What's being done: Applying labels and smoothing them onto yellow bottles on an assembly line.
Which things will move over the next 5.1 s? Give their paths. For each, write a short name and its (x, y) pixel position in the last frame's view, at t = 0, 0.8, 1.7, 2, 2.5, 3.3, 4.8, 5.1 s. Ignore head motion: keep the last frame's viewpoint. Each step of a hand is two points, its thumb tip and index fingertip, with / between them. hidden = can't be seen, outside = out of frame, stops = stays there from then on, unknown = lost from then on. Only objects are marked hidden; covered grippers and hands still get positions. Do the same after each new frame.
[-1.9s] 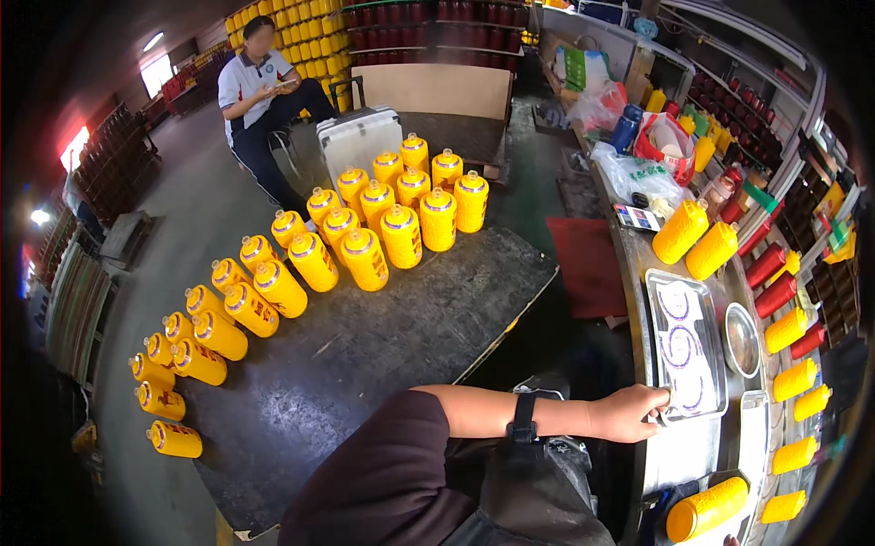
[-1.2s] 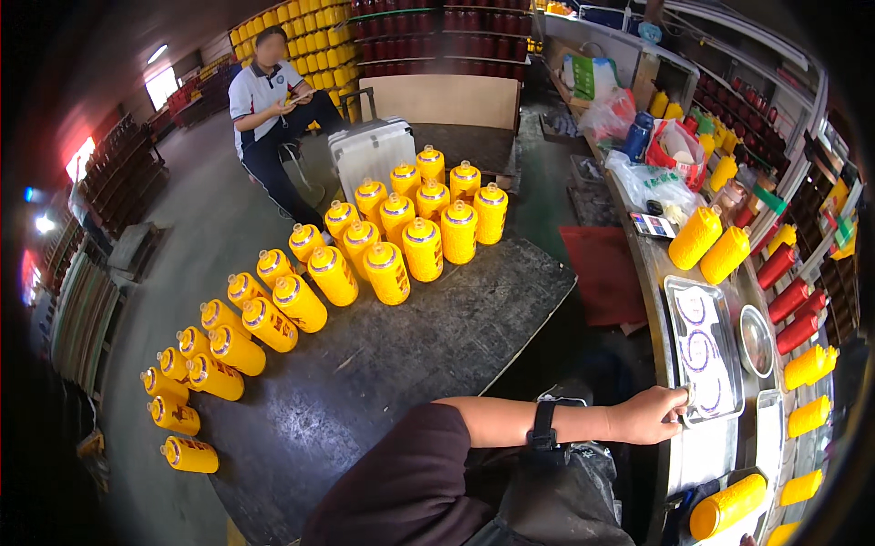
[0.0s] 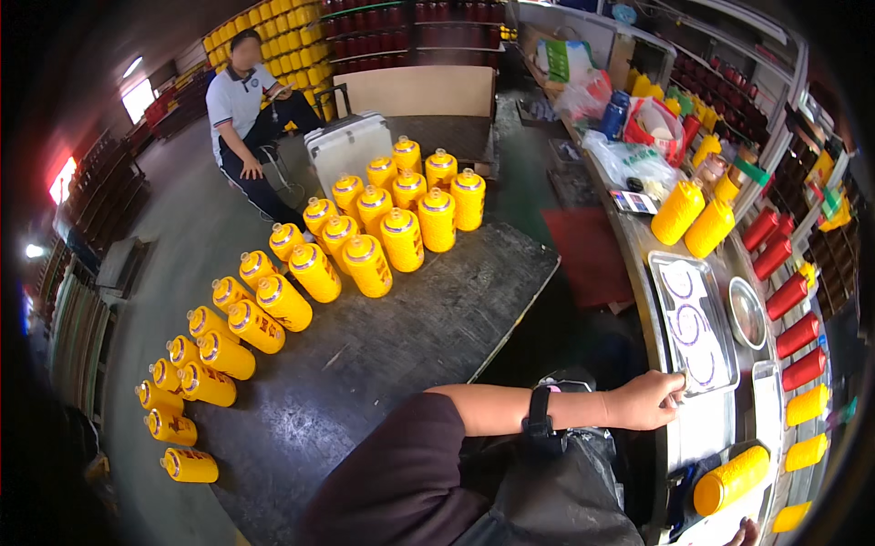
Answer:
dark blue squeegee: hidden hidden hidden (688, 545) outside outside outside outside
left hand: (671, 412)/(676, 396) (664, 406)/(669, 390) (659, 414)/(669, 396) (668, 417)/(688, 399) (691, 477)/(714, 473) (692, 496)/(738, 460) (687, 453)/(719, 423) (687, 448)/(718, 419)
right hand: (744, 531)/(745, 524) (733, 518)/(735, 512) (725, 541)/(730, 534) (720, 524)/(725, 519) (696, 529)/(706, 521) outside outside outside

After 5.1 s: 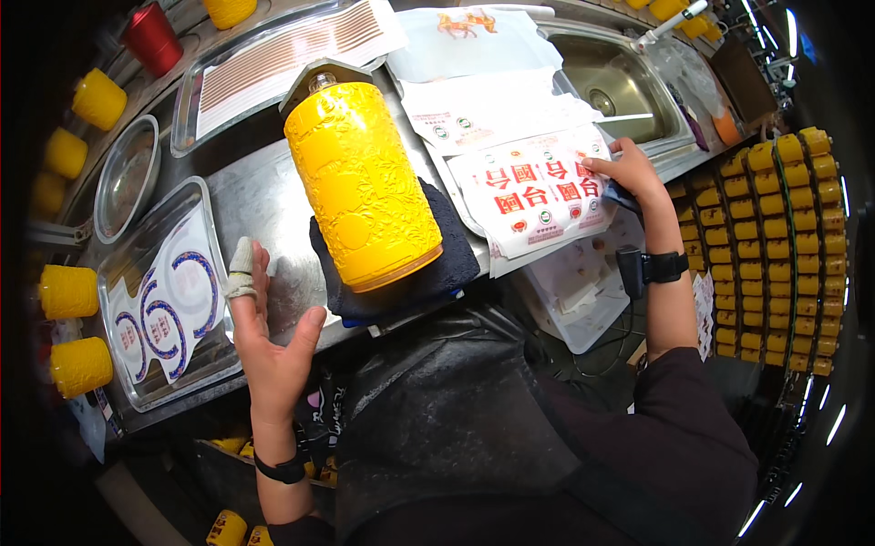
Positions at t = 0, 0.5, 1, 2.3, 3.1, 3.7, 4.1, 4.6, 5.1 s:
red character decal: (588, 179) (598, 171) (622, 142) (542, 57) (326, 158) (349, 152) (351, 155) (341, 152) (341, 152)
dark blue squeegee: (619, 195) (631, 195) (653, 178) (622, 125) (445, 119) (495, 222) hidden hidden hidden
left hand: (314, 310)/(253, 248) (310, 304)/(250, 245) (297, 304)/(243, 245) (399, 264)/(316, 176) (366, 179)/(318, 150) (352, 174)/(319, 159) (350, 178)/(322, 161) (358, 189)/(324, 160) (368, 199)/(322, 159)
right hand: (586, 163)/(613, 152) (606, 163)/(611, 159) (640, 132)/(642, 137) (591, 53)/(598, 54) (341, 95)/(358, 75) (404, 150)/(410, 120) (404, 171)/(407, 119) (406, 169)/(410, 113) (388, 190)/(353, 124)

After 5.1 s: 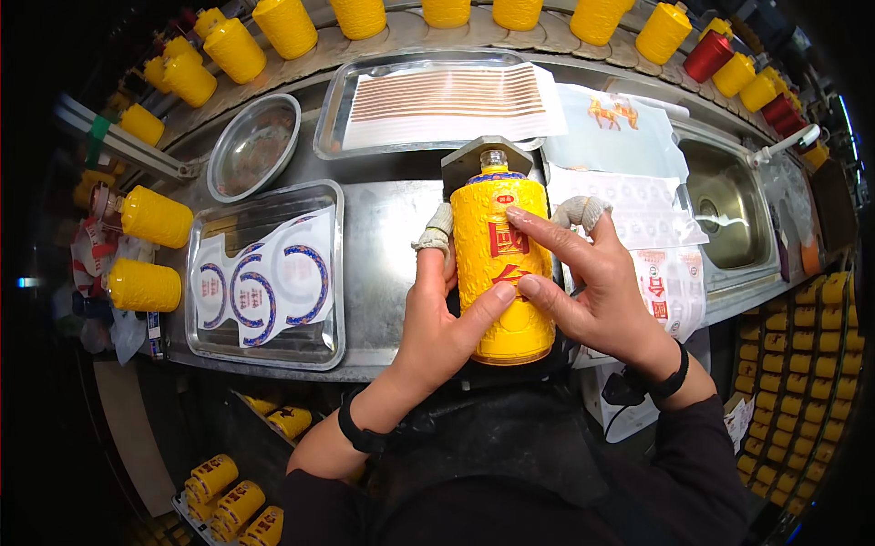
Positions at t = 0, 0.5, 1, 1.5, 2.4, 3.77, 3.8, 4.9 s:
yellow embossed bottle: (503, 266) (502, 266) (504, 265) (502, 266) (504, 266) (545, 227) (547, 222) (540, 224)
left hand: (508, 286)/(471, 225) (507, 287)/(468, 220) (506, 282)/(470, 220) (505, 282)/(469, 220) (496, 222)/(468, 191) (522, 180)/(474, 162) (522, 179)/(472, 159) (516, 157)/(467, 153)
right hand: (527, 285)/(517, 220) (526, 281)/(516, 218) (538, 244)/(542, 194) (517, 198)/(542, 185) (527, 212)/(539, 182) (578, 150)/(568, 147) (583, 150)/(576, 147) (560, 144)/(551, 148)

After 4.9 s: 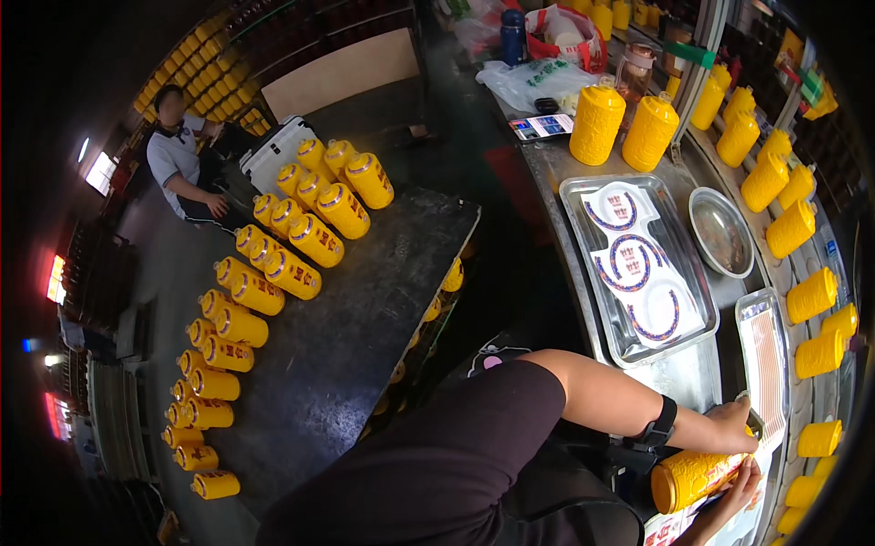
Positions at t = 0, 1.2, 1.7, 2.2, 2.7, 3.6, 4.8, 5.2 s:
left hand: (747, 443)/(739, 409) (750, 437)/(745, 393) (751, 443)/(745, 403) (733, 437)/(726, 422) (731, 448)/(724, 428) (713, 461)/(722, 429) stops
right hand: (751, 465)/(744, 460) (755, 453)/(753, 443) (748, 459)/(747, 455) (731, 473)/(738, 462) (728, 468)/(740, 461) (708, 483)/(728, 473) stops

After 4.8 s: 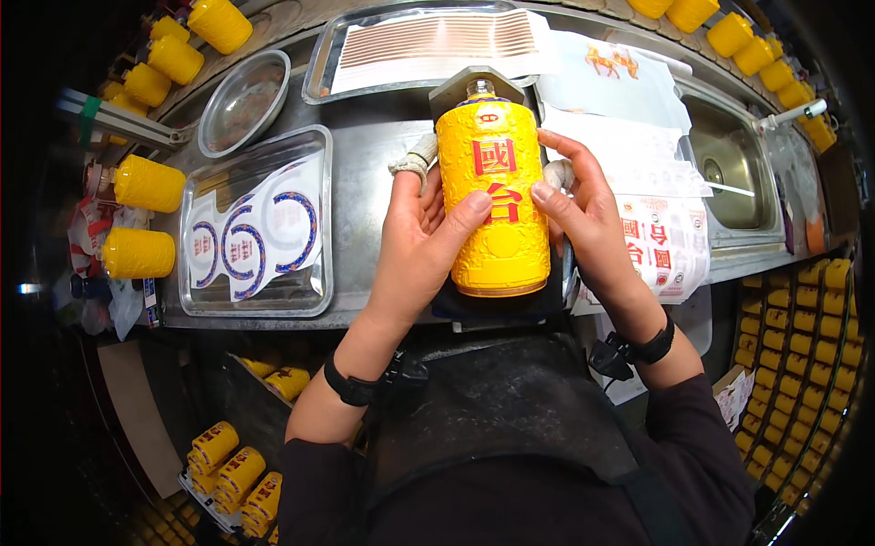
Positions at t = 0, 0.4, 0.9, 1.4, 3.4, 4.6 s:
left hand: (490, 193)/(460, 160) (488, 194)/(456, 160) (492, 191)/(459, 155) (486, 183)/(456, 144) (490, 198)/(451, 154) (482, 141)/(457, 120)
right hand: (536, 184)/(540, 138) (537, 197)/(545, 139) (536, 185)/(541, 141) (533, 181)/(544, 140) (538, 201)/(546, 146) (514, 147)/(529, 115)

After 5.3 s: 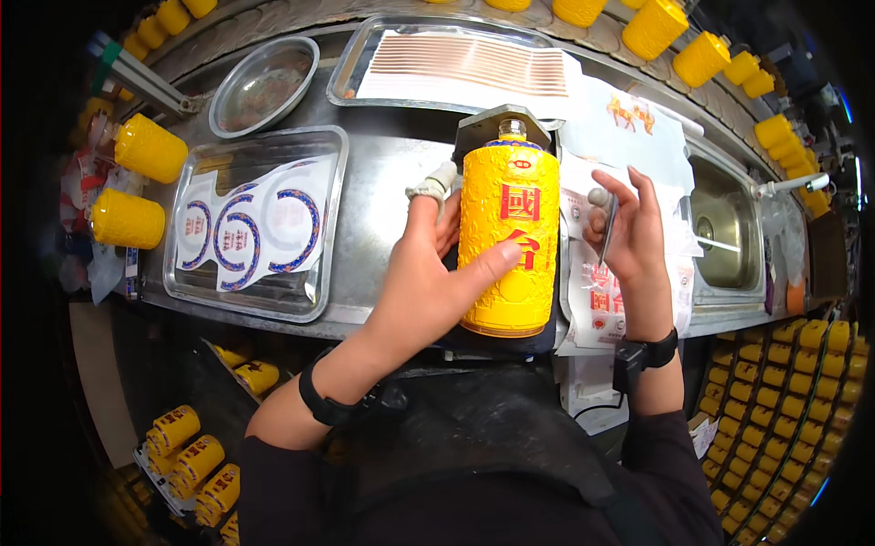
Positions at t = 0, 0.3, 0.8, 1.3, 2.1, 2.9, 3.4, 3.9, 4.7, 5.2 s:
dark blue squeegee: (607, 229) (602, 222) (572, 183) (573, 133) (539, 251) (590, 262) (569, 277) (560, 315) (575, 283) (582, 271)
left hand: (518, 238)/(480, 194) (522, 257)/(478, 202) (520, 251)/(476, 196) (519, 257)/(481, 196) (485, 238)/(472, 181) (502, 252)/(471, 190) (496, 251)/(468, 192) (498, 274)/(504, 211) (494, 312)/(532, 274) (475, 296)/(482, 253)
right hand: (614, 175)/(594, 170) (595, 223)/(616, 179) (556, 171)/(562, 133) (561, 142)/(562, 110) (549, 279)/(548, 270) (589, 238)/(608, 229) (569, 238)/(569, 233) (541, 257)/(554, 245) (584, 273)/(590, 240) (580, 259)/(599, 232)

